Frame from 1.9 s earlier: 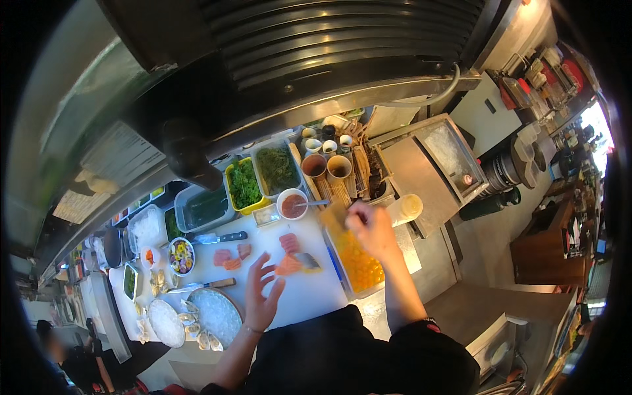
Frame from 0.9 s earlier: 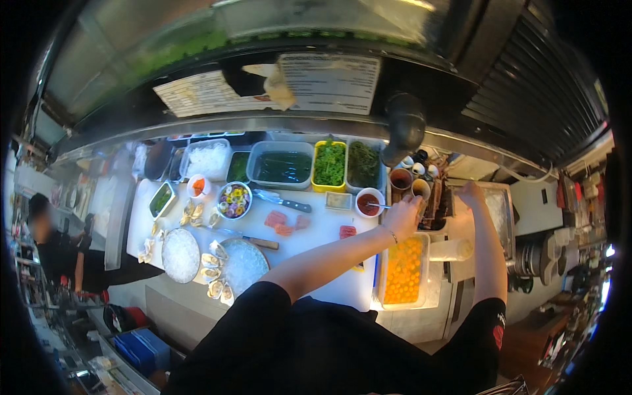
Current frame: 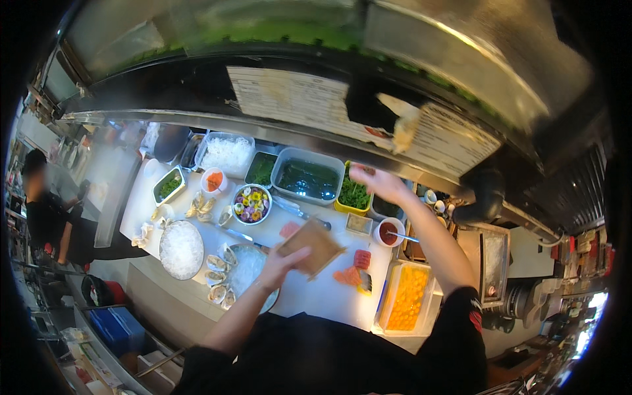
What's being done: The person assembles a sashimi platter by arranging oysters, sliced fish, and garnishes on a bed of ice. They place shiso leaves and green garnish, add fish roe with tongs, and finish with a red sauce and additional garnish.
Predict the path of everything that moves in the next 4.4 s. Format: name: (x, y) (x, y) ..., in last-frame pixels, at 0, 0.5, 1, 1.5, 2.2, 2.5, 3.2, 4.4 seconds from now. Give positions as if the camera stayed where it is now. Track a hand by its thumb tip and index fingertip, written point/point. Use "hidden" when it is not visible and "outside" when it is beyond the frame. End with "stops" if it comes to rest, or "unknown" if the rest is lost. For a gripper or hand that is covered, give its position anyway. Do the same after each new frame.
small bamboo screen: (311, 248) (224, 252) (257, 257) (265, 256) (266, 257) (254, 259) (262, 260) (254, 258)
pale empty shell: hidden (354, 140) (289, 287) (267, 269) (275, 289) (279, 297) (263, 276) hidden
left hand: (307, 251)/(308, 238) (213, 264)/(205, 247) (250, 251)/(255, 242) (257, 250)/(261, 246) (257, 252)/(263, 244) (248, 254)/(250, 247) (256, 251)/(271, 244) (278, 176)/(279, 163)
right hand: (352, 183)/(349, 182) (359, 134)/(355, 130) (309, 277)/(307, 255) (277, 266)/(285, 261) (254, 283)/(257, 275) (289, 285)/(293, 280) (281, 281)/(284, 268) (308, 169)/(311, 163)

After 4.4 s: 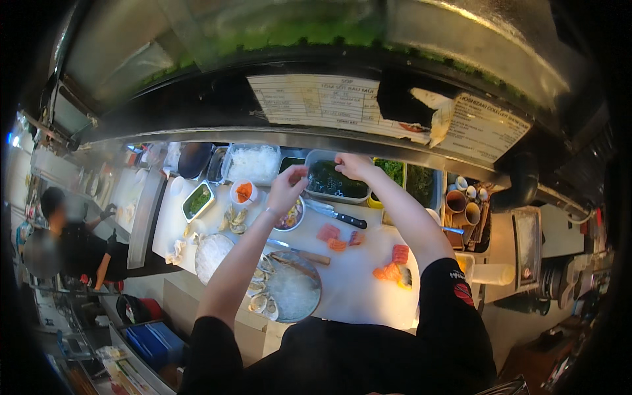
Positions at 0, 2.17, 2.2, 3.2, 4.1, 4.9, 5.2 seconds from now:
pair of long green bamboo leaves: hidden (298, 201) (294, 204) (271, 235) (294, 251) (276, 254) (276, 254)
left hand: (307, 180)/(307, 167) (295, 218)/(300, 212) (291, 222)/(296, 216) (273, 246)/(273, 241) (293, 261)/(289, 253) (269, 251)/(269, 238) (253, 284)/(257, 277)
right hand: (336, 169)/(339, 163) (303, 215)/(313, 219) (299, 219)/(310, 223) (288, 265)/(287, 254) (295, 286)/(296, 277) (302, 285)/(301, 280) (329, 302)/(334, 290)

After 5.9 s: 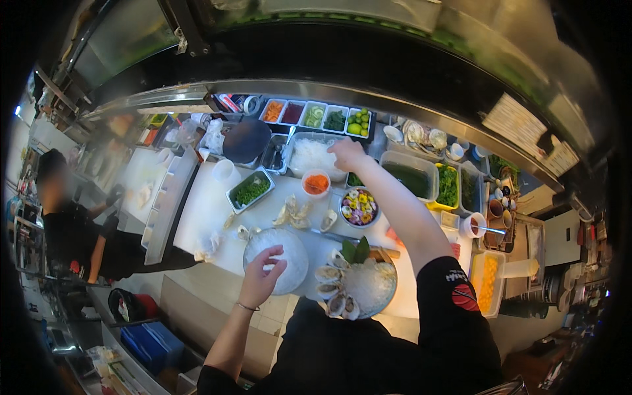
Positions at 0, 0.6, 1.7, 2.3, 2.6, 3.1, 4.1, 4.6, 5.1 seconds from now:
left hand: (285, 265)/(280, 250) (328, 143)/(329, 137) (327, 147)/(329, 140) (322, 140)/(324, 135) (320, 126)/(317, 111) (294, 268)/(293, 254) (286, 210)/(288, 197) (314, 135)/(317, 128) (310, 143)/(314, 133)
right hand: (338, 163)/(332, 158) (325, 138)/(331, 134) (335, 124)/(318, 130) (328, 117)/(319, 123) (326, 105)/(334, 115) (395, 290)/(387, 284) (331, 155)/(334, 151) (319, 169)/(328, 165) (329, 150)/(335, 140)

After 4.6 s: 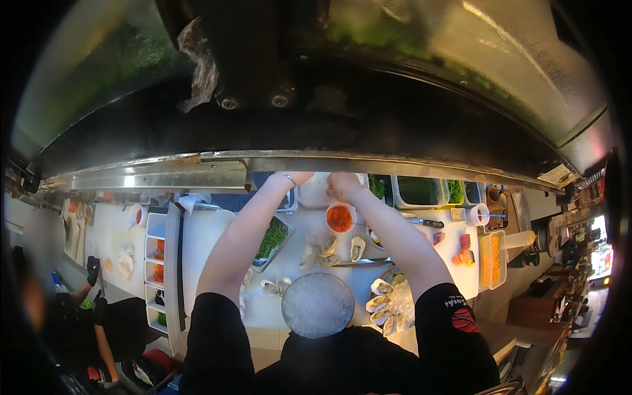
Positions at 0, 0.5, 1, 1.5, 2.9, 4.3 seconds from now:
left hand: (320, 160)/(319, 149) (319, 170)/(317, 155) (324, 172)/(322, 157) (337, 171)/(337, 163) (405, 279)/(409, 274) (304, 238)/(302, 225)
right hand: (326, 192)/(333, 186) (336, 171)/(338, 158) (342, 162)/(343, 153) (335, 145)/(324, 150) (436, 307)/(434, 302) (340, 176)/(340, 173)

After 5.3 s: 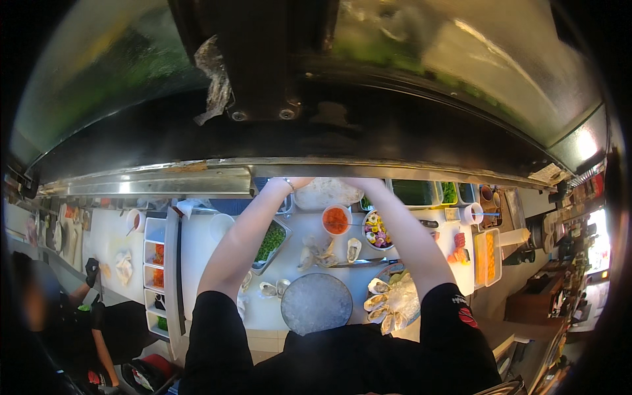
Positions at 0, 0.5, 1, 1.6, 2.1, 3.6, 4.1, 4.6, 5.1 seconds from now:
left hand: (319, 166)/(316, 157) (321, 174)/(318, 156) (322, 178)/(320, 169) (335, 177)/(334, 166) (343, 187)/(343, 178) (343, 178)/(340, 163) (319, 189)/(312, 181) (338, 192)/(337, 185) (340, 198)/(339, 190)
right hand: (329, 172)/(334, 154) (337, 165)/(339, 146) (329, 164)/(330, 156) (328, 147)/(319, 152) (334, 151)/(321, 157) (371, 186)/(367, 175) (367, 193)/(361, 176) (364, 199)/(363, 191) (365, 192)/(364, 183)

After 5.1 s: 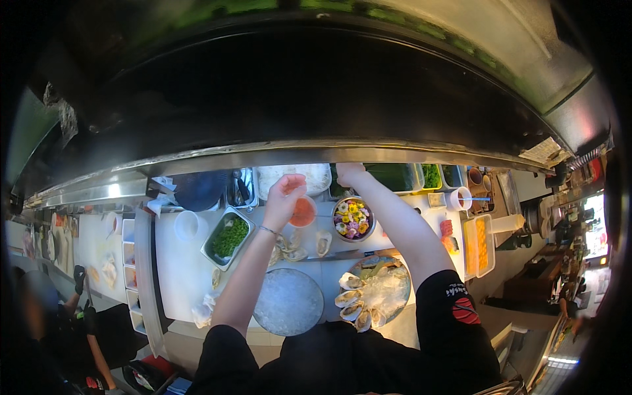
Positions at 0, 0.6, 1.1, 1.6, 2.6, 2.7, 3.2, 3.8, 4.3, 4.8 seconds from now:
bunch of green shiso leaves: hidden (364, 203) (370, 304) (254, 338) (117, 253) (111, 258) (129, 271) (423, 303) (432, 282) (428, 273)
left hand: (304, 187)/(303, 179) (371, 200)/(373, 194) (381, 310)/(375, 294) (267, 340)/(263, 324) (122, 247)/(121, 245) (113, 251)/(116, 250) (126, 270)/(128, 260) (418, 314)/(415, 308) (431, 286)/(430, 281) (422, 274)/(418, 268)
right hand: (339, 179)/(338, 169) (389, 220)/(387, 206) (391, 313)/(394, 301) (285, 345)/(280, 340) (165, 210)/(164, 205) (171, 186)/(171, 180) (147, 195)/(148, 185) (424, 315)/(420, 309) (439, 288)/(434, 283) (436, 279)/(443, 270)

